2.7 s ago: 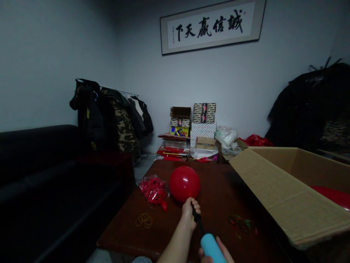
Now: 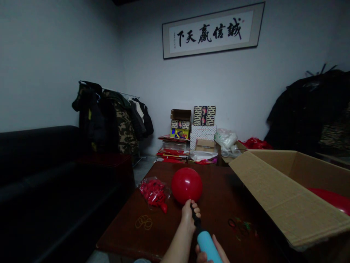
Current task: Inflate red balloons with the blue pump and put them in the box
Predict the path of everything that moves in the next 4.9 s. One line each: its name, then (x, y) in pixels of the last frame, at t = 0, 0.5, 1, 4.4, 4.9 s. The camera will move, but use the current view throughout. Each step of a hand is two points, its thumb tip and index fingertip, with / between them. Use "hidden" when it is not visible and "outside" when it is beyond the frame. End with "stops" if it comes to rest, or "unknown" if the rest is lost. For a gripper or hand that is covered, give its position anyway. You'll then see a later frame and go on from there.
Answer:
inflated red balloon: (187, 185) (183, 184) (182, 185) (187, 179) (177, 174)
blue hand pump: (207, 245) (211, 255) (206, 244) (201, 234) (206, 253)
left hand: (192, 199)/(192, 203) (189, 197)/(190, 199) (189, 201)/(190, 204) (188, 192)/(188, 196) (182, 183)/(182, 187)

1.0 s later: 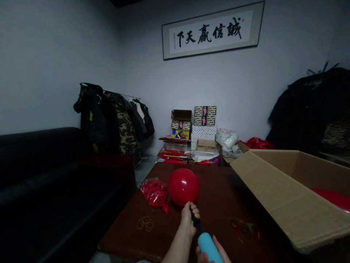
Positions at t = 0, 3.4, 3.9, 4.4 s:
inflated red balloon: (183, 186) (188, 180) (178, 175) (183, 173)
blue hand pump: (208, 246) (202, 236) (208, 255) (211, 240)
left hand: (191, 202)/(191, 205) (190, 193)/(189, 197) (183, 184)/(184, 187) (189, 188)/(190, 193)
right hand: (208, 234)/(199, 248) (203, 220)/(191, 229) unknown

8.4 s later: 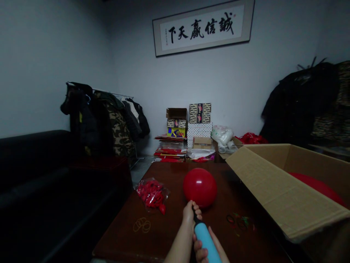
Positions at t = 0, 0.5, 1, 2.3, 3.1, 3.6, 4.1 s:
inflated red balloon: (200, 187) (178, 181) (177, 184) (179, 187) (184, 187) (183, 183) (182, 186)
blue hand pump: (206, 240) (208, 256) (207, 247) (209, 252) (207, 252) (218, 261) (212, 253)
left hand: (194, 200)/(194, 205) (182, 191)/(181, 194) (182, 198)/(181, 202) (187, 203)/(187, 207) (190, 205)/(191, 210) (185, 197)/(186, 200) (189, 202)/(189, 206)

